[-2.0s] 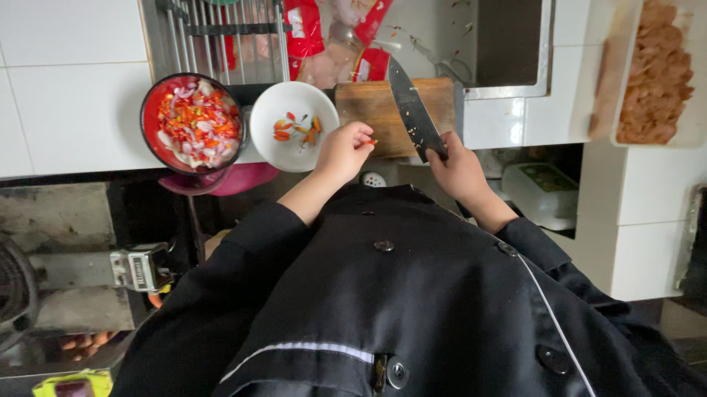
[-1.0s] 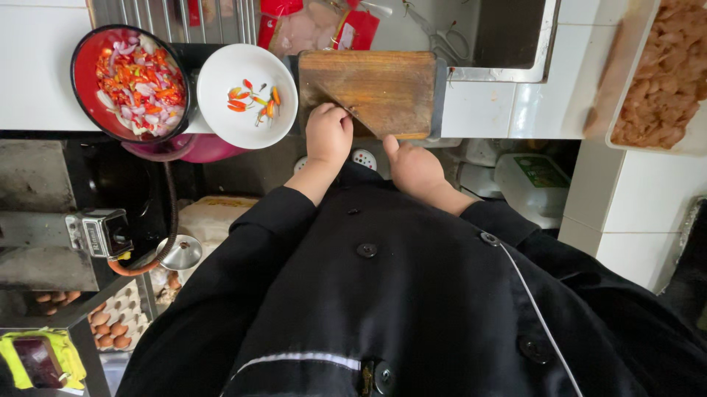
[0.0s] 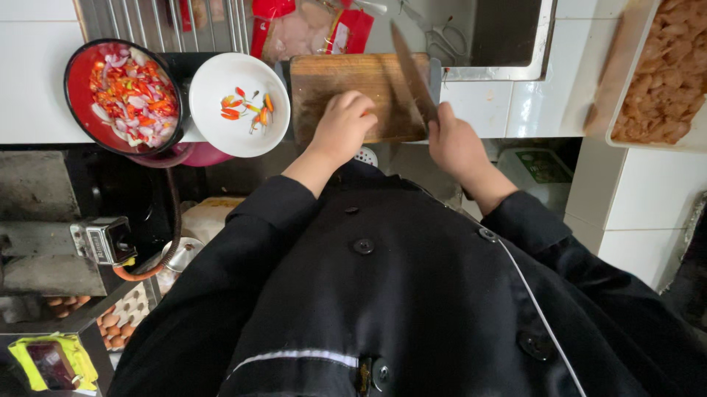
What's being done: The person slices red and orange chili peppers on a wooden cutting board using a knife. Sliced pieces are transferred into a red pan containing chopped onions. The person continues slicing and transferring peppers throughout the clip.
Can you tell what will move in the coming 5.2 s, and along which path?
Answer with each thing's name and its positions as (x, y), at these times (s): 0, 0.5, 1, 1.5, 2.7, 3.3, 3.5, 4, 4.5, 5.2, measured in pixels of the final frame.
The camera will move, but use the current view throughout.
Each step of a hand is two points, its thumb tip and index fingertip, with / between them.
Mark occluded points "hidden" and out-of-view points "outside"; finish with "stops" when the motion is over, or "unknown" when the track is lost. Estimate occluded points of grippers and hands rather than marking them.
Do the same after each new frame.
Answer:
large kitchen knife: (418, 86) (377, 110) (372, 112) (361, 96) (357, 95) (361, 105) (353, 98) (361, 102) (350, 97) (367, 120)
left hand: (368, 128)/(373, 122) (366, 113)/(366, 110) (366, 115)/(365, 112) (364, 115)/(365, 110) (363, 121)/(365, 116) (363, 119)/(362, 115) (363, 120)/(363, 116) (360, 117)/(361, 113) (359, 121)/(360, 117) (266, 101)/(266, 84)
right hand: (430, 123)/(440, 114) (417, 149)/(417, 137) (416, 158)/(413, 142) (399, 136)/(399, 124) (393, 138)/(393, 127) (401, 153)/(400, 139) (390, 140)/(390, 127) (400, 150)/(397, 125) (386, 139)/(385, 126) (398, 149)/(401, 140)

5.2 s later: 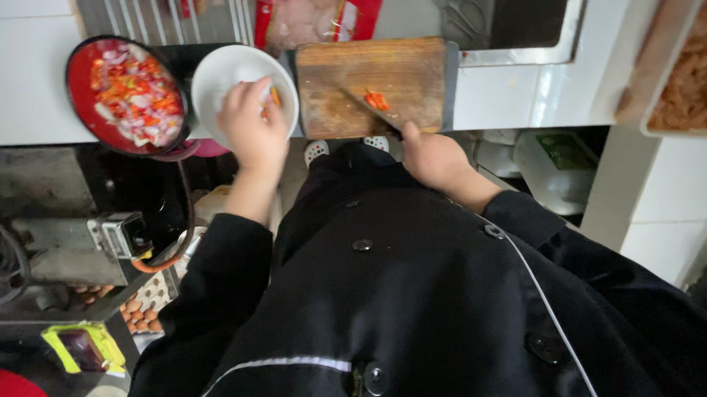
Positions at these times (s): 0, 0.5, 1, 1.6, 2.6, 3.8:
small orange chili pepper: (274, 112) (274, 115) (341, 103) (359, 101) (354, 100) hidden
left hand: (272, 98)/(271, 81) (271, 115)/(271, 111) (333, 108)/(336, 96) (352, 105)/(353, 100) (354, 101)/(347, 101) (364, 108)/(367, 107)
right hand: (410, 144)/(414, 134) (395, 143)/(405, 136) (402, 140)/(413, 133) (400, 143)/(407, 137) (395, 143)/(404, 137) (420, 150)/(421, 139)

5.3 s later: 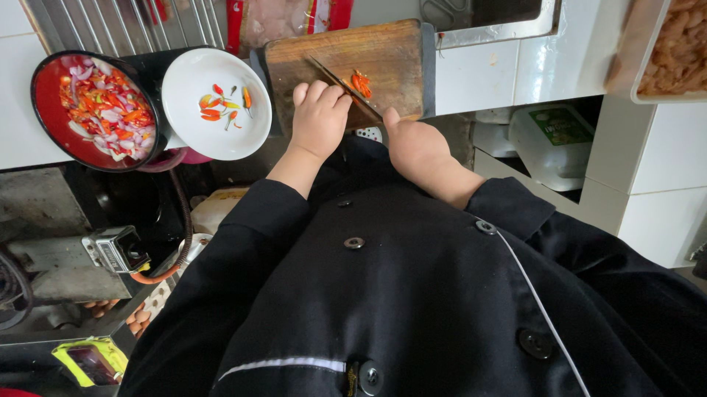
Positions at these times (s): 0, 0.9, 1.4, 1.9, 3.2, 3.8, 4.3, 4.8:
large kitchen knife: (351, 92) (361, 106) (362, 98) (392, 67) (458, 42) (407, 64) (392, 71) (366, 92)
long orange chili pepper: (246, 97) (248, 96) (249, 96) (344, 108) (410, 85) (377, 110) (347, 94) hidden
left hand: (346, 105)/(349, 99) (274, 97)/(264, 67) (256, 107)/(248, 99) (337, 115)/(318, 106) (289, 7)/outside (369, 116)/(370, 108) (345, 99)/(343, 92) (354, 101)/(357, 95)
right hand: (400, 136)/(398, 124) (394, 138)/(401, 129) (393, 133)/(402, 123) (367, 116)/(393, 75) (411, 85)/(454, 54) (376, 111)/(407, 78) (402, 116)/(409, 106) (399, 128)/(404, 113)

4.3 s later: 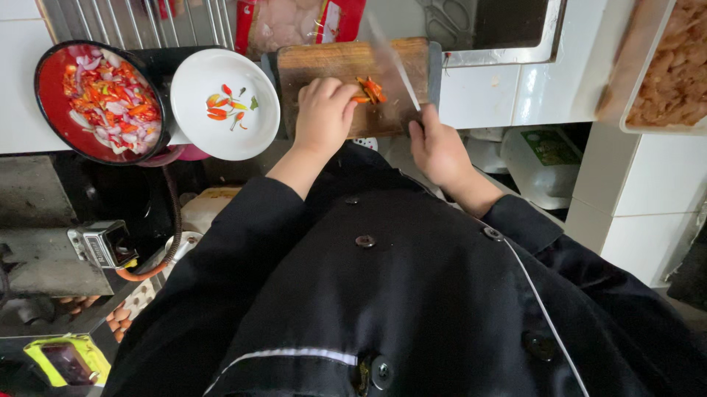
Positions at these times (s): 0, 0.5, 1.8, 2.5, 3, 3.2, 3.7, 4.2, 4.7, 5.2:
large kitchen knife: (403, 79) (376, 98) (367, 107) (353, 93) (383, 108) (375, 120) (383, 95) (385, 93) (382, 94) (398, 62)
long orange chili pepper: (359, 98) hidden (367, 93) (367, 87) (360, 101) stops
yellow-orange chili pepper: (213, 100) (213, 100) (213, 100) (213, 100) (213, 100) (218, 103) (230, 108) (241, 113) (250, 96) (363, 120)
left hand: (354, 103)/(354, 96) (363, 106)/(366, 100) (361, 109)/(359, 105) (360, 107)/(359, 105) (320, 90)/(317, 65) (247, 95)/(237, 71) (248, 113)/(251, 97) (237, 123)/(241, 110) (253, 105)/(249, 97) (355, 126)/(333, 125)
right hand: (410, 123)/(417, 113) (405, 134)/(410, 120) (413, 156)/(411, 140) (399, 134)/(397, 123) (417, 142)/(425, 138) (409, 148)/(415, 142) (409, 128)/(420, 125) (408, 129)/(419, 123) (388, 147)/(408, 119) (369, 120)/(395, 65)

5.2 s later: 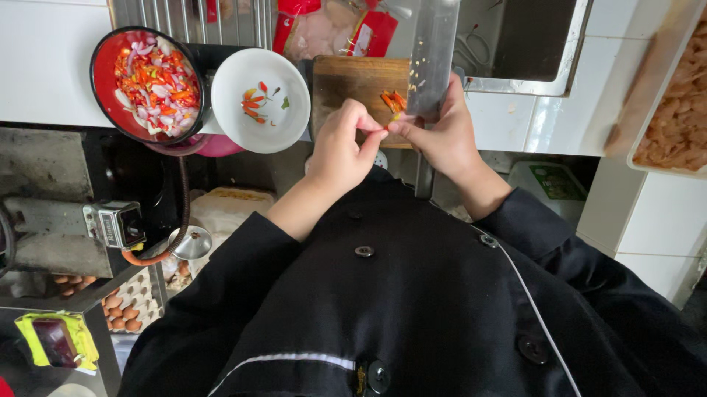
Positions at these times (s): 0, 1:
large kitchen knife: (429, 75) (475, 82)
yellow-orange chili pepper: (393, 122) (437, 118)
left hand: (383, 128)/(364, 124) (423, 121)/(396, 104)
right hand: (395, 125)/(425, 77) (446, 115)/(467, 83)

